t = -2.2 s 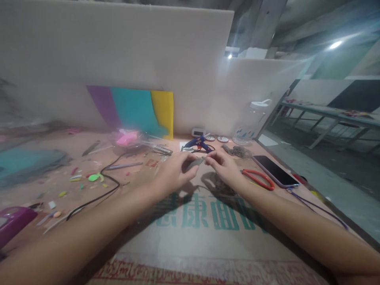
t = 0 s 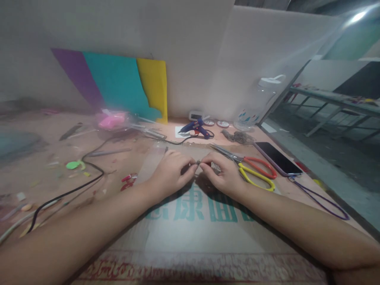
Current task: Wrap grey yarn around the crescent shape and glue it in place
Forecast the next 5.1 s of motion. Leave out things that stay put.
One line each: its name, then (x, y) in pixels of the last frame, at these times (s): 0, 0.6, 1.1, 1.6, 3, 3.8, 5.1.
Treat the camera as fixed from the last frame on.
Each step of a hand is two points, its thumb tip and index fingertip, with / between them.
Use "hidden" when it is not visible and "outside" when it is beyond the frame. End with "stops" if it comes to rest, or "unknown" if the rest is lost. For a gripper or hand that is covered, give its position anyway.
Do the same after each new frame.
small grey crescent shape: (197, 164) (197, 162) (197, 162) (197, 162) (193, 165) (191, 157) (197, 164)
grey yarn strand: (213, 169) (207, 175) (207, 178) (208, 176) (206, 177) (204, 171) (205, 172)
left hand: (196, 166)/(193, 170) (196, 166)/(195, 168) (197, 168)/(194, 170) (197, 167)/(199, 161) (189, 159)/(192, 156) (191, 160)/(191, 144) (190, 162)/(202, 155)
right hand: (201, 164)/(201, 168) (201, 159)/(198, 161) (198, 162)/(199, 164) (200, 159)/(201, 163) (199, 164)/(198, 166) (205, 159)/(207, 157) (208, 161)/(202, 156)

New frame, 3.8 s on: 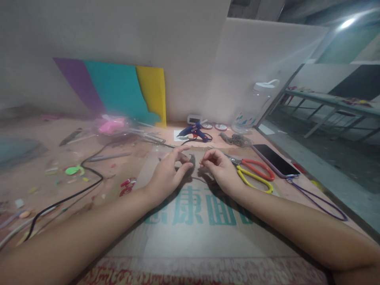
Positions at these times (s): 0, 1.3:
small grey crescent shape: (189, 161) (195, 167)
left hand: (189, 163)/(189, 148) (188, 166)/(200, 158)

